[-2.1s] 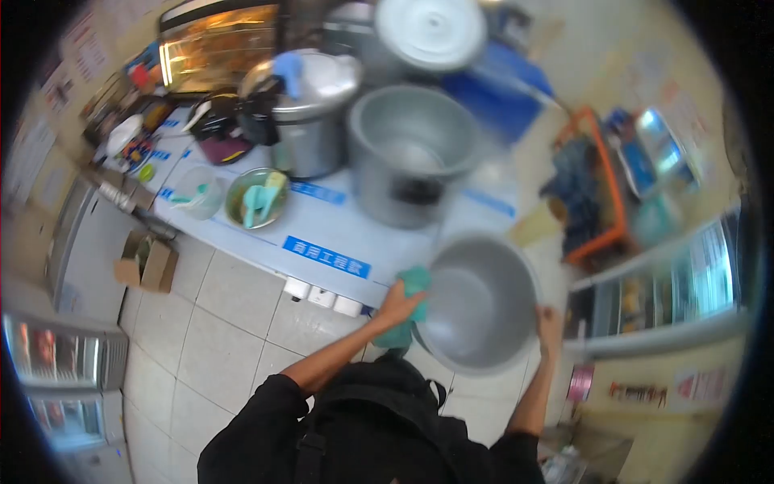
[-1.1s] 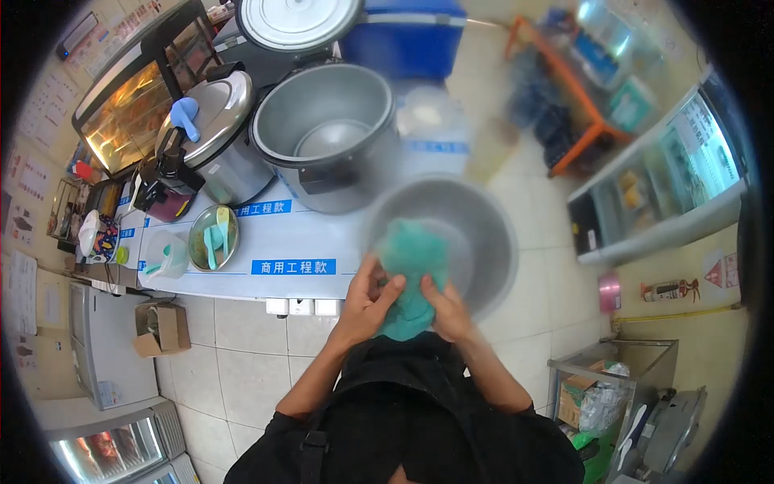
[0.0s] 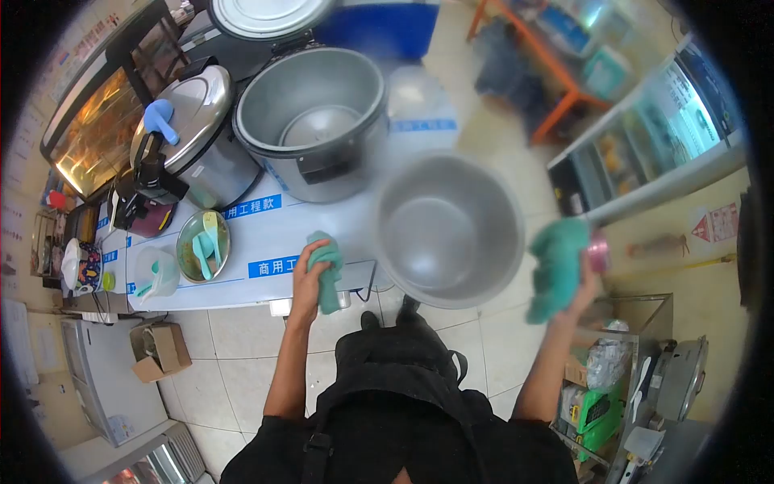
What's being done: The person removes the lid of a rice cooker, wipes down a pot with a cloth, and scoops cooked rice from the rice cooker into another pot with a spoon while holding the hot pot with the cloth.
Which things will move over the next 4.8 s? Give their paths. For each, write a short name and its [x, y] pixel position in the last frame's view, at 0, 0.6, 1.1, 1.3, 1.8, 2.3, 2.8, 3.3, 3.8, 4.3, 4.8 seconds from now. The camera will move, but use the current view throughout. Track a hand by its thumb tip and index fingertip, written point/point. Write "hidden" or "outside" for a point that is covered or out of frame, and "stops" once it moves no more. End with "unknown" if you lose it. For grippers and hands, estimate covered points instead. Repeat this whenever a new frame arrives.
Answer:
grey rice cooker inner pot: [447, 230] [443, 230] [441, 226] [444, 226] [444, 226] [444, 224] [467, 261] [501, 349] [543, 457] outside outside
green cloth: [324, 269] [370, 252] [364, 251] [336, 256] [367, 262] [369, 255] [400, 270] [452, 352] [533, 456] outside outside
green cloth: [556, 266] [416, 217] [463, 246] [489, 213] [432, 190] [439, 248] [460, 219] [481, 327] [522, 422] outside outside
left hand: [330, 263]/[331, 242] [375, 234]/[368, 222] [350, 236]/[354, 224] [316, 259]/[323, 245] [364, 256]/[368, 245] [382, 230]/[374, 226] [414, 263]/[414, 254] [459, 360]/[468, 350] [531, 459]/[538, 455] outside outside
right hand: [584, 253]/[568, 238] [407, 218]/[407, 208] [472, 239]/[460, 240] [501, 212]/[485, 214] [445, 173]/[448, 163] [434, 232]/[420, 221] [465, 231]/[455, 220] [484, 337]/[483, 325] [504, 416]/[515, 402] outside outside

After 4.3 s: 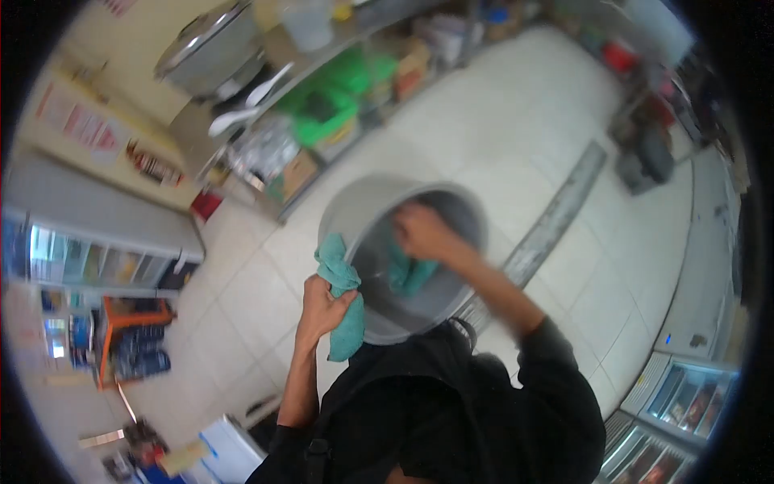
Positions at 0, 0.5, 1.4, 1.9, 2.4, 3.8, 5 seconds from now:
grey rice cooker inner pot: [405, 258] [520, 112] [653, 122] [673, 136] [677, 125] [691, 124] [696, 103]
green cloth: [342, 294] [479, 91] [641, 100] [669, 118] [681, 117] [699, 131] [705, 116]
green cloth: [409, 269] [486, 168] [613, 147] [667, 152] [685, 149] hidden [684, 121]
left hand: [351, 290]/[349, 282] [495, 93]/[493, 87] [645, 103]/[643, 101] [671, 118]/[669, 117] [680, 115]/[679, 114] [700, 135]/[701, 133] [704, 122]/[706, 118]
right hand: [400, 230]/[393, 216] [474, 160]/[489, 155] [623, 146]/[623, 145] [677, 148]/[674, 147] [693, 145]/[690, 142] [679, 135]/[677, 131] [691, 122]/[687, 119]

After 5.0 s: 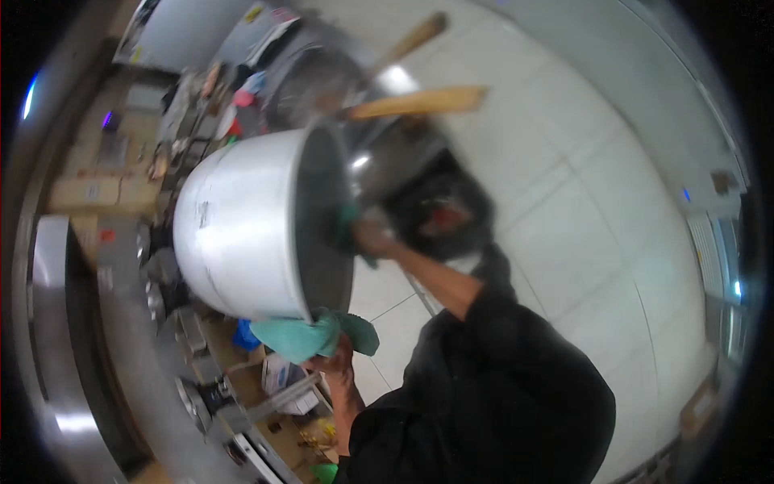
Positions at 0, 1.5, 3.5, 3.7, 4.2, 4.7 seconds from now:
grey rice cooker inner pot: [266, 227] [292, 313] [358, 328] [352, 318] stops
green cloth: [312, 335] [289, 354] [370, 377] [361, 366] stops
green cloth: [350, 230] [381, 341] [281, 174] stops
piece of fried chicken: hidden hidden [333, 96] [333, 96] [342, 94] [355, 97]
left hand: [337, 315]/[316, 314] [290, 346]/[283, 342] [356, 377]/[345, 378] [348, 366]/[337, 368] [345, 364]/[334, 365] [351, 368]/[341, 370]
right hand: [346, 220]/[340, 225] [370, 325]/[362, 329] [274, 68]/[271, 72] [345, 69]/[344, 67] [360, 75]/[352, 78] [369, 78]/[366, 76]

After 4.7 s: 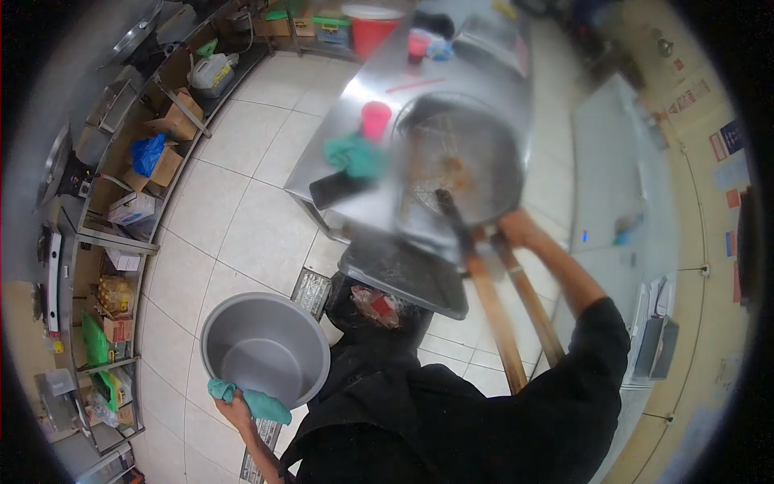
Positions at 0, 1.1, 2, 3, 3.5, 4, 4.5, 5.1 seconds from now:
grey rice cooker inner pot: [265, 352] [272, 347] [274, 340] [269, 341] [281, 331] [279, 335] [280, 341] [269, 345]
green cloth: [252, 401] [257, 398] [256, 389] [254, 389] [257, 375] [258, 381] [260, 384] [255, 388]
left hand: [238, 392]/[226, 383] [243, 387]/[233, 378] [243, 378]/[230, 369] [240, 379]/[227, 369] [244, 364]/[233, 353] [247, 370]/[233, 357] [247, 374]/[234, 362] [242, 379]/[229, 369]
right hand: [504, 236]/[505, 230] [506, 232]/[504, 229] [528, 219]/[524, 214] [532, 247]/[515, 234] [520, 462]/[458, 419] [509, 284]/[535, 249] [540, 281]/[494, 301] [532, 319]/[493, 307]

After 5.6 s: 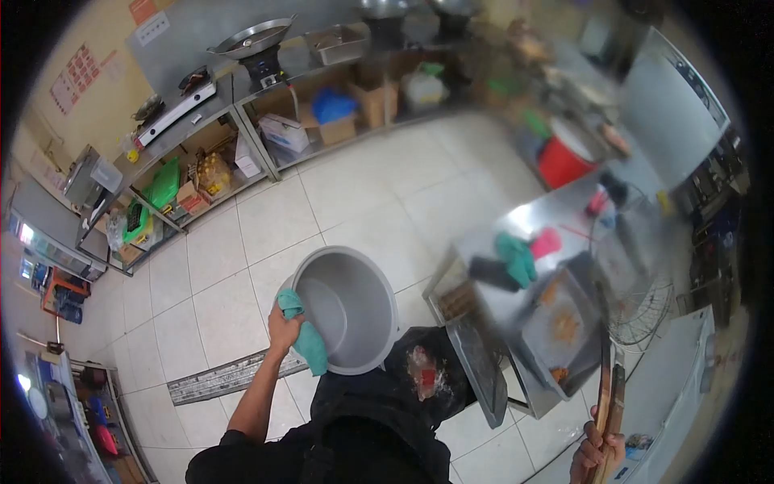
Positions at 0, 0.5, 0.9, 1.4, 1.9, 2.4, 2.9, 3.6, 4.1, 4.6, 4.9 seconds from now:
grey rice cooker inner pot: [341, 310] [315, 301] [286, 299] [297, 276] [317, 214] [301, 169] [298, 146] [305, 155] [299, 142] [313, 144] [317, 172]
green cloth: [304, 333] [296, 324] [283, 322] [296, 294] [317, 234] [300, 184] [297, 160] [290, 165] [273, 138] [287, 139] [284, 165]
pair of wire strainers with wooden handles: [626, 296] [538, 263] [465, 190] [389, 68] [374, 40] [370, 32] [367, 30] [364, 22] stops
left hand: [299, 319]/[293, 304] [289, 317]/[281, 308] [274, 318]/[265, 313] [284, 286]/[272, 289] [304, 228]/[298, 235] [291, 175]/[279, 185] [289, 155]/[277, 159] [287, 152]/[278, 156] [290, 135]/[282, 131] [299, 133]/[293, 127] [295, 148]/[287, 142]
right hand: [612, 436]/[599, 401] [529, 324]/[513, 310] [481, 245]/[463, 234] [435, 73]/[420, 81] [399, 32]/[390, 39] [397, 43]/[390, 47] [410, 68]/[399, 68] [415, 69]/[400, 71] [399, 169]/[407, 184] [354, 205]/[356, 224] [529, 272]/[533, 287]

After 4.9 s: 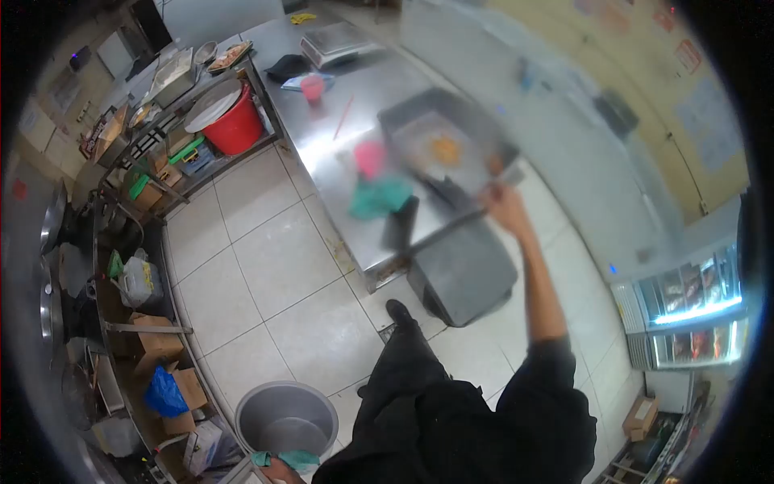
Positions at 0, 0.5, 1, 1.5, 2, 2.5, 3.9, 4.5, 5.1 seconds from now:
grey rice cooker inner pot: [285, 422] [343, 401] [359, 408] [362, 399] [368, 396] [369, 393] [369, 397] [384, 436] [413, 468]
green cloth: [288, 461] [336, 443] [361, 446] [366, 440] [370, 434] [369, 429] [377, 430] [395, 466] [436, 470]
piece of fried chicken: [495, 165] [492, 163] [481, 161] [483, 165] [483, 162] [483, 162] [447, 140] [319, 332] outside
left hand: [263, 451]/[256, 460] [333, 430]/[320, 439] [360, 433]/[346, 441] [369, 430]/[354, 438] [374, 425]/[358, 431] [377, 422]/[360, 427] [389, 424]/[369, 426] [399, 452]/[386, 459] [429, 469]/[428, 477]
right hand: [477, 199]/[484, 196] [493, 163]/[494, 160] [490, 160]/[496, 156] [493, 170]/[494, 163] [489, 161]/[494, 159] [492, 160]/[494, 158] [447, 128]/[445, 134] [314, 323]/[310, 326] outside

